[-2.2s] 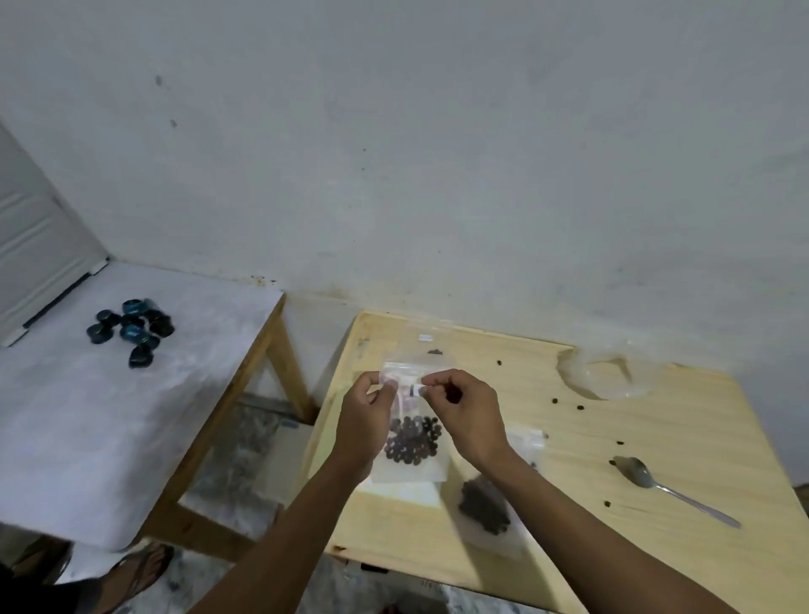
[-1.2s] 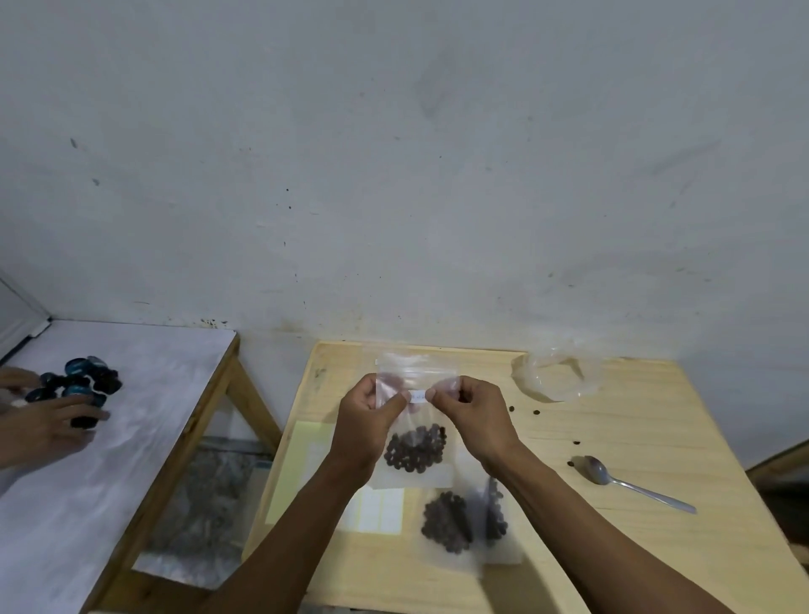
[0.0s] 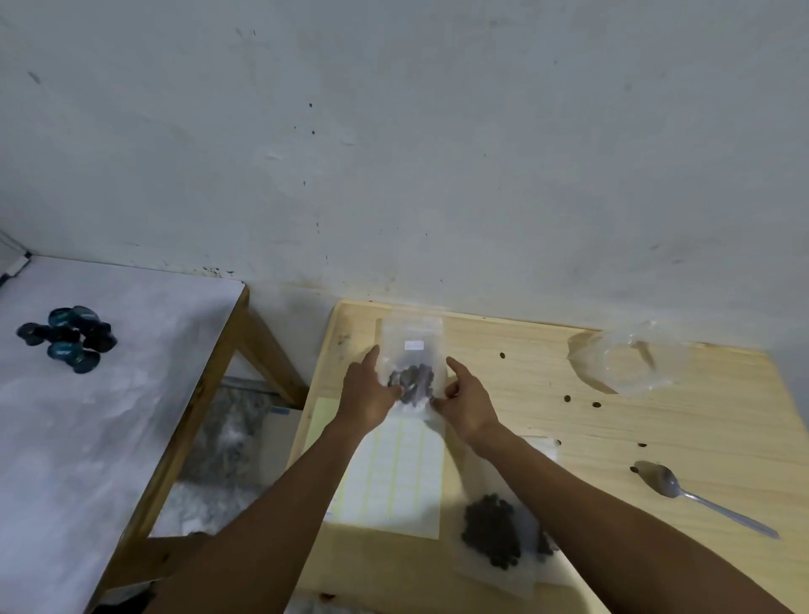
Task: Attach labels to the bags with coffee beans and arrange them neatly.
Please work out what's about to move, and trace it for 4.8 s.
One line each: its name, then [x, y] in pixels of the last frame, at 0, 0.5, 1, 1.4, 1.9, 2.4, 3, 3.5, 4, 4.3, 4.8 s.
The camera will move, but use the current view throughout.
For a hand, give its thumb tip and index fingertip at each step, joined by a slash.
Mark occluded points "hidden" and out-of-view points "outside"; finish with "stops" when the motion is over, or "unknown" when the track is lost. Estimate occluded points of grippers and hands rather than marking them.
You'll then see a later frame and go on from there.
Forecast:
clear zip bag of coffee beans: [412, 367] [416, 348] stops
clear zip bag of coffee beans: [492, 523] [492, 523] [492, 523] [513, 529] [465, 506] [283, 497] [220, 534] [309, 490] [439, 462] [477, 465] [509, 458]
small white label sticker: [413, 344] [420, 329] stops
small white label sticker: hidden hidden hidden hidden hidden hidden hidden [382, 472] [445, 406] [470, 397] [496, 396]
left hand: [402, 385]/[379, 347] [405, 366]/[381, 339] [483, 474]/[470, 436] [491, 486]/[487, 443] [439, 452]/[443, 447] [246, 467]/[251, 463] [180, 510]/[184, 508] [278, 455]/[284, 456] [396, 407]/[405, 402] [440, 398]/[455, 397] [486, 395]/[486, 384]
right hand: [433, 401]/[448, 359] [449, 380]/[461, 347] [547, 463]/[553, 449] [545, 477]/[548, 495] [502, 441]/[523, 468] [362, 488]/[384, 514] [326, 511]/[330, 528] [398, 473]/[392, 471] [454, 407]/[455, 405] [479, 404]/[482, 403] [509, 393]/[513, 394]

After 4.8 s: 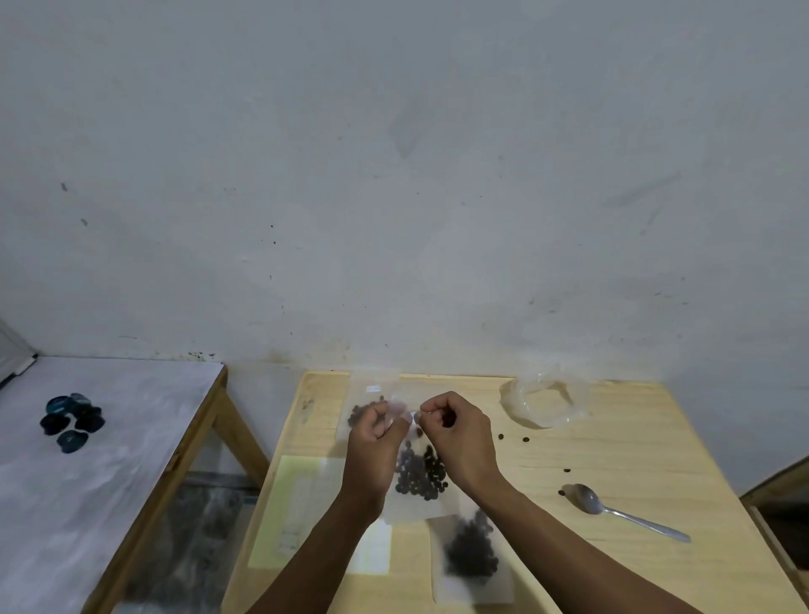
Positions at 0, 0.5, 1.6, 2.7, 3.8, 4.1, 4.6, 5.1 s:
clear zip bag of coffee beans: [418, 458] [428, 452] [372, 421] [366, 400] stops
clear zip bag of coffee beans: [471, 546] [471, 546] [471, 546] [469, 536] [341, 516] [232, 547] [183, 586] [258, 539]
small white label sticker: [413, 417] [423, 415] [373, 402] [370, 386] stops
left hand: [405, 416]/[405, 408] [417, 404]/[416, 401] [357, 429]/[343, 409] [443, 510]/[435, 482] [310, 472]/[313, 478] [197, 510]/[205, 514] [138, 555]/[146, 556] [221, 495]/[235, 499]
right hand: [421, 412]/[424, 412] [431, 410]/[442, 402] [395, 456]/[398, 425] [497, 512]/[504, 488] [386, 462]/[375, 487] [314, 529]/[323, 542] [289, 543]/[289, 559] [335, 482]/[329, 483]

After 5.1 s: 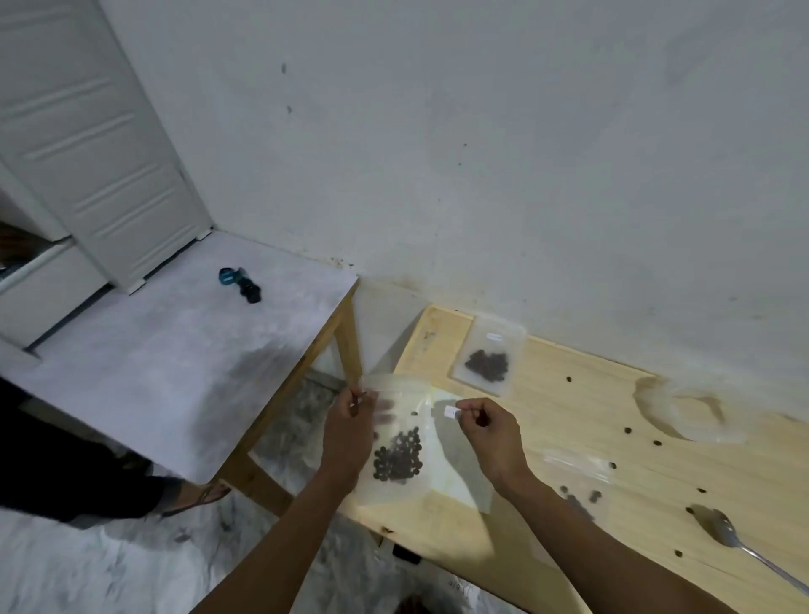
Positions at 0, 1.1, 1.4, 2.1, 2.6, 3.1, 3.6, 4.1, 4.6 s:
clear zip bag of coffee beans: [396, 441] [522, 421] [520, 418] [514, 391] [496, 353] stops
clear zip bag of coffee beans: [575, 496] [575, 496] [575, 496] [575, 496] [575, 496] [575, 496] [597, 516] [593, 493] [507, 452]
small white label sticker: [451, 411] [514, 384] [519, 385] [514, 369] [500, 338] stops
left hand: [369, 392]/[378, 400] [523, 382]/[519, 367] [524, 381]/[519, 368] [503, 412]/[488, 377] [480, 363]/[467, 340] [504, 399]/[508, 387] [563, 484]/[563, 464] [553, 451]/[544, 436] [468, 412]/[471, 415]
right hand: [463, 415]/[458, 414] [531, 382]/[564, 373] [545, 385]/[556, 402] [539, 411]/[549, 383] [515, 388]/[519, 367] [565, 434]/[566, 414] [618, 511]/[618, 505] [615, 468]/[604, 470] [513, 409]/[523, 421]

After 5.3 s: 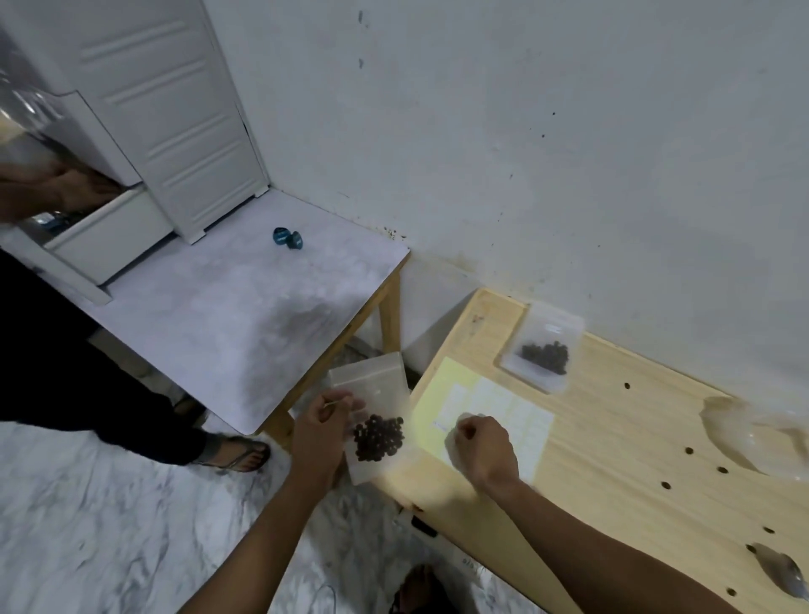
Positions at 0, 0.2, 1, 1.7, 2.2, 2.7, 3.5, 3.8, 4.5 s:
clear zip bag of coffee beans: [375, 420] [374, 427] [378, 442] [499, 432] [582, 443] [593, 440] [568, 408] [561, 388] [546, 349]
small white label sticker: hidden hidden hidden [553, 403] [581, 405] [585, 397] [565, 374] [559, 360] [552, 328]
left hand: [346, 401]/[351, 399] [346, 406]/[351, 405] [350, 417]/[355, 414] [487, 390]/[493, 396] [581, 395]/[586, 396] [607, 403]/[611, 401] [577, 370]/[562, 350] [570, 398]/[544, 366] [531, 360]/[519, 337]
right hand: [468, 437]/[470, 448] [458, 436]/[450, 447] [442, 417]/[443, 417] [563, 412]/[562, 406] [607, 411]/[608, 410] [618, 402]/[638, 397] [606, 439]/[619, 393] [596, 433]/[617, 392] [567, 381]/[585, 360]

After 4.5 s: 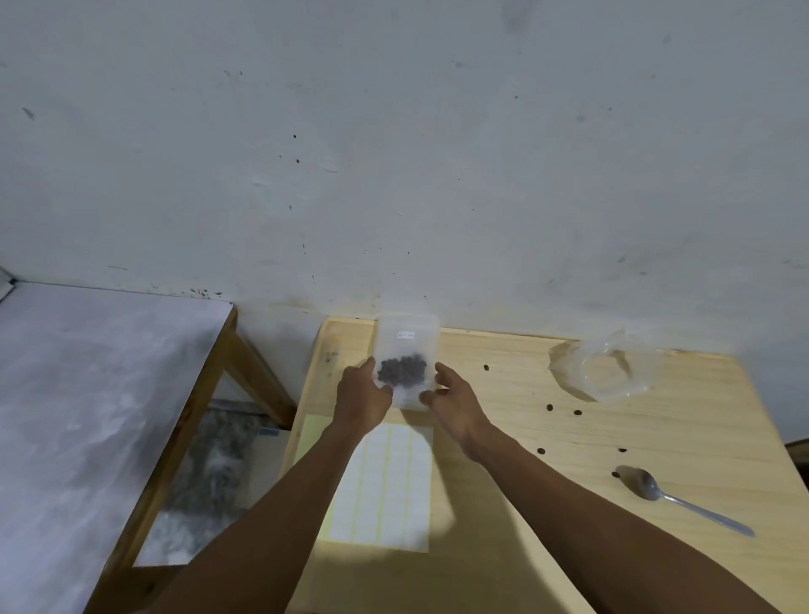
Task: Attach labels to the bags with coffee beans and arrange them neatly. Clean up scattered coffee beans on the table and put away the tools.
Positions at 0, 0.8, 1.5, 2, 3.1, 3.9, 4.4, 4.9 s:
left hand: [390, 385]/[373, 363] [493, 447]/[496, 417] [512, 474]/[500, 437] stops
right hand: [425, 397]/[438, 364] [550, 474]/[548, 445] [615, 467]/[609, 450] [626, 470]/[616, 472] [594, 422]/[587, 411] [567, 403]/[553, 399] [549, 448]/[548, 446] [551, 434]/[554, 432]

